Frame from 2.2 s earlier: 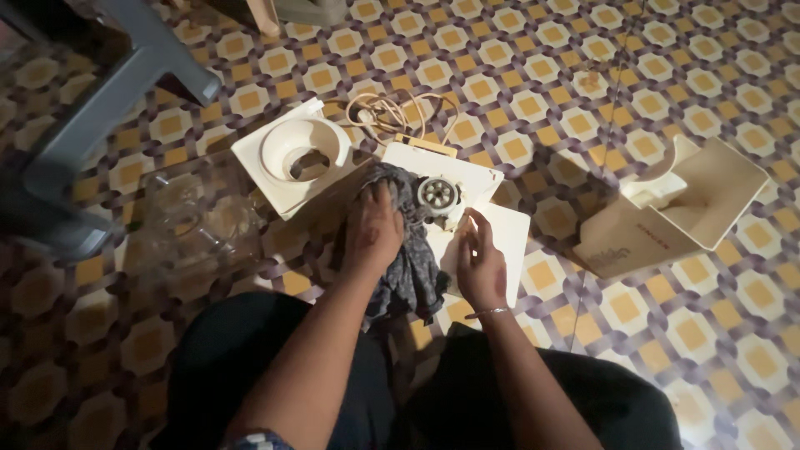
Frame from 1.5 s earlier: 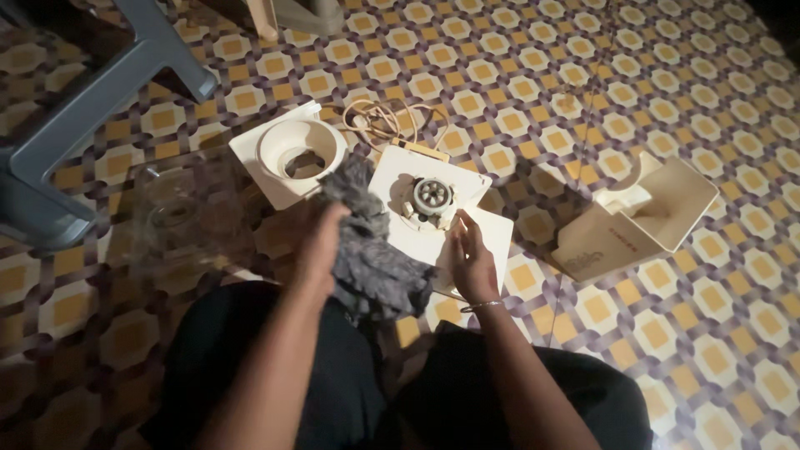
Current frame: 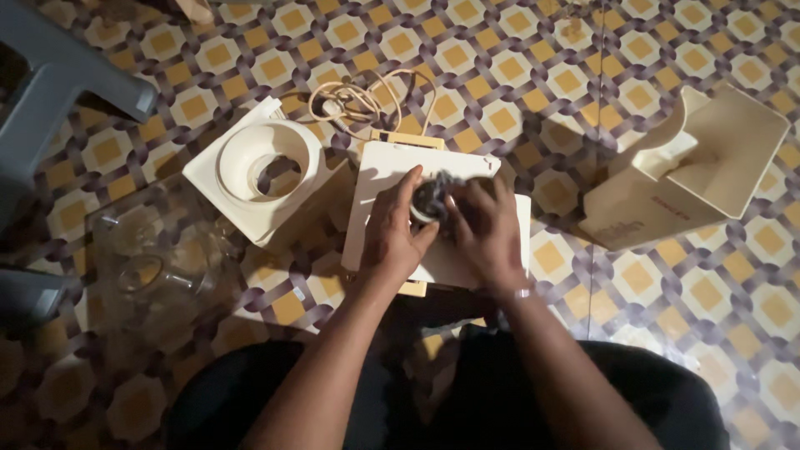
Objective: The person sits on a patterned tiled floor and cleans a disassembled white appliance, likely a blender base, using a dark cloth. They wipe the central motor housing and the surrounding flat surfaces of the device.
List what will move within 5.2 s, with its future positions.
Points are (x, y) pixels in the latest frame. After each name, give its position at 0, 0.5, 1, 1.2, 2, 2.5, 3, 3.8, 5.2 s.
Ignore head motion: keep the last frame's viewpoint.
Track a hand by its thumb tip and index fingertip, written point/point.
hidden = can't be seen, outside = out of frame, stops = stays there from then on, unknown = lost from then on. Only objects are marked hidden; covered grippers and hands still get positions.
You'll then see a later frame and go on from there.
dark grey patterned cloth: (452, 238) (450, 261) (448, 275) (441, 272) stops
left hand: (433, 231)/(415, 169) (435, 230)/(414, 170) (434, 229)/(411, 169) (437, 231)/(408, 175) (433, 226)/(404, 168) (426, 224)/(404, 167) (424, 228)/(399, 166) (419, 226)/(400, 164) (433, 227)/(408, 176)
right hand: (451, 210)/(458, 192) (443, 200)/(453, 194) (445, 189)/(448, 177) (441, 210)/(446, 200) (448, 199)/(451, 193) (447, 206)/(453, 203) (441, 221)/(445, 215) (442, 184)/(445, 179) (449, 210)/(456, 204)

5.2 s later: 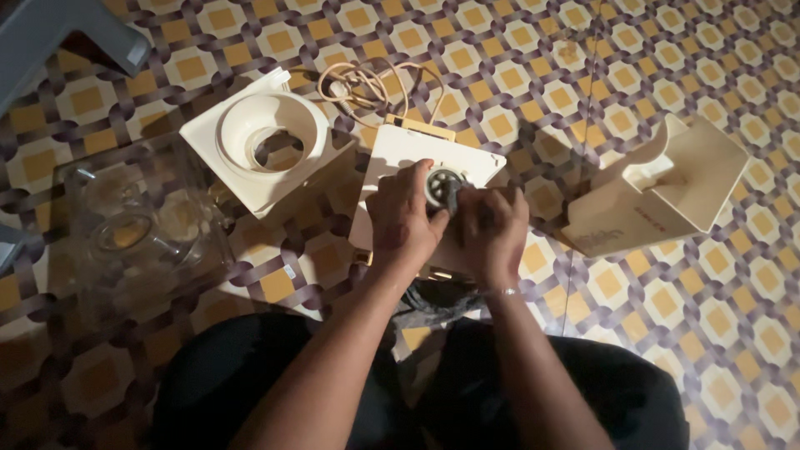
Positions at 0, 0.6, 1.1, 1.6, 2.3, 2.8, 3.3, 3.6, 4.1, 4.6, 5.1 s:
dark grey patterned cloth: (448, 262) (447, 270) (451, 272) (448, 277) (449, 278) (446, 260) (534, 349) (546, 312) (473, 306) (478, 269) (481, 301)
left hand: (444, 216)/(430, 161) (443, 215)/(435, 157) (438, 211)/(438, 151) (428, 214)/(442, 148) (421, 218)/(426, 150) (427, 213)/(424, 151) (446, 209)/(420, 153) (441, 221)/(421, 175) (472, 243)/(453, 185) (492, 248)/(476, 186) (484, 244)/(475, 192)
right hand: (463, 199)/(470, 194) (464, 199)/(470, 195) (461, 183)/(468, 179) (447, 175)/(452, 162) (443, 183)/(440, 168) (461, 202)/(464, 195) (596, 299)/(564, 284) (609, 280)/(613, 253) (483, 278)/(474, 237) (471, 213)/(477, 193) (472, 258)/(463, 236)

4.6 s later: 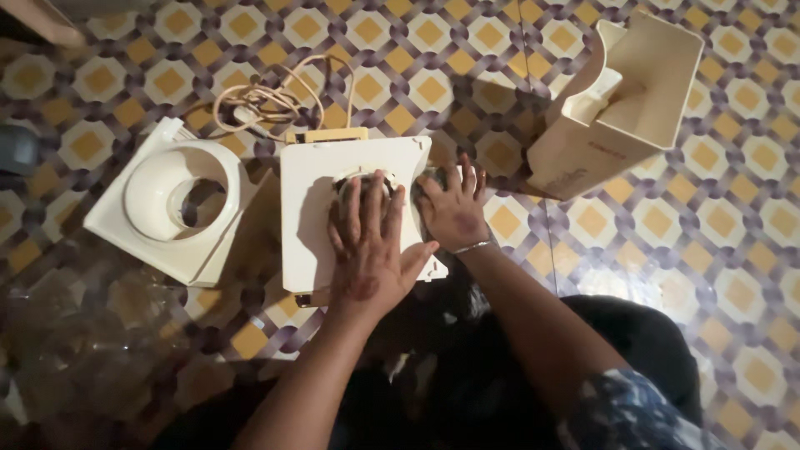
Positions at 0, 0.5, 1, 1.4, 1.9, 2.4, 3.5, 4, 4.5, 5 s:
dark grey patterned cloth: (444, 256) (455, 289) (456, 265) (458, 261) (461, 269) (457, 300) (449, 281) (456, 282) (472, 263) (455, 288)
left hand: (436, 247)/(398, 186) (424, 247)/(395, 196) (441, 266)/(414, 208) (459, 297)/(438, 238) (456, 294)/(436, 240) (455, 296)/(434, 252) (452, 295)/(435, 255) (459, 284)/(439, 237) (462, 282)/(431, 240) (455, 285)/(431, 245)
right hand: (419, 200)/(420, 177) (433, 248)/(418, 227) (453, 268)/(445, 229) (434, 217)/(420, 187) (444, 264)/(440, 232) (452, 298)/(445, 241) (442, 255)/(448, 227) (467, 252)/(475, 215) (462, 179)/(474, 167) (470, 254)/(485, 237)

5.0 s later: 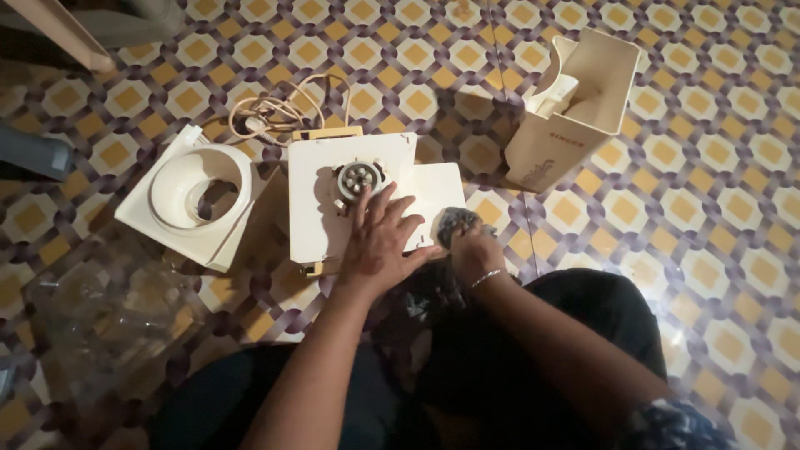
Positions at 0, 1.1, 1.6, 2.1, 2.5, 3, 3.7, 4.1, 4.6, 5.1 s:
dark grey patterned cloth: (444, 269) (444, 262) (449, 274) (463, 247) (447, 278) (456, 279) (429, 282) (433, 272) (440, 267) (433, 273)
left hand: (438, 250)/(416, 219) (409, 221)/(386, 183) (406, 217)/(355, 167) (406, 215)/(361, 169) (405, 216)/(361, 169) stops
right hand: (455, 236)/(468, 222) (459, 237)/(462, 228) (466, 251)/(467, 232) (446, 188)/(456, 169) (451, 248)/(469, 244) (436, 277)/(430, 248) (442, 263)/(429, 243) (441, 257)/(432, 245) (448, 244)/(429, 227) (441, 251)/(427, 240)

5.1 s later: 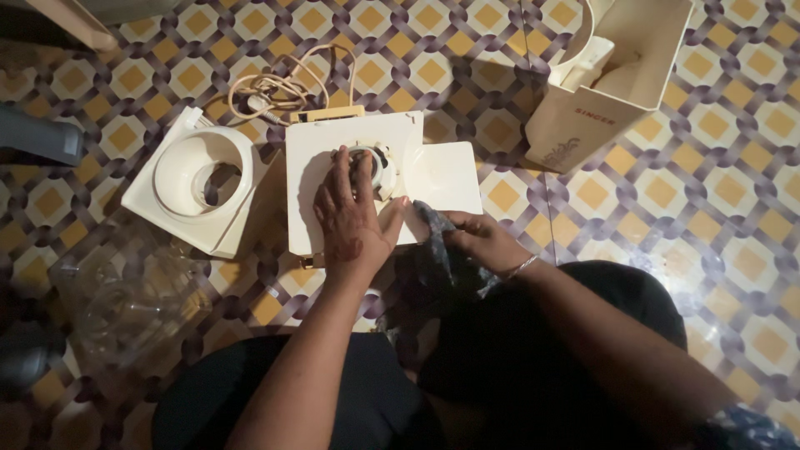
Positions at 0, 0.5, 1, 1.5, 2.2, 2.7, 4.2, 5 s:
dark grey patterned cloth: (440, 259) (438, 258) (476, 198) (429, 247) (429, 237) (460, 197) (447, 247) (445, 224)
left hand: (403, 200)/(361, 152) (406, 199)/(363, 151) (400, 195)/(363, 153) (374, 186)/(363, 157) (393, 197)/(349, 149) (392, 192)/(348, 152) stops
right hand: (449, 235)/(435, 222) (444, 232)/(436, 232) (511, 141)/(497, 139) (410, 207)/(405, 168) (403, 205)/(409, 166) (497, 114)/(491, 120) (436, 233)/(415, 215) (425, 215)/(413, 152)

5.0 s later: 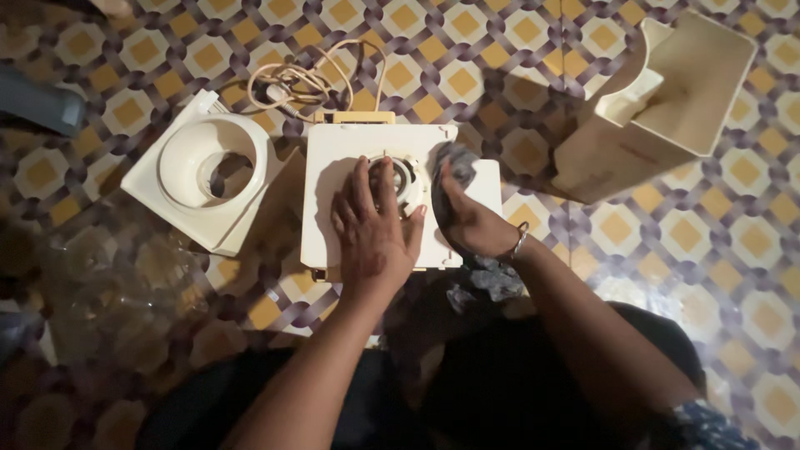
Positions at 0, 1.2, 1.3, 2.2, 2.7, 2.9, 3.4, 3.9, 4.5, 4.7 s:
dark grey patterned cloth: (469, 244) (463, 236) (466, 232) (464, 232) (465, 255) (465, 261) (462, 270) (460, 265) (469, 251) (475, 256)
right hand: (448, 232)/(444, 165) (441, 205)/(456, 159) (444, 199)/(456, 154) (462, 169)/(451, 133) (444, 203)/(431, 165) (453, 211)/(428, 179) (437, 211)/(422, 168) (467, 246)/(448, 237) (447, 217)/(442, 171) (450, 229)/(435, 199)

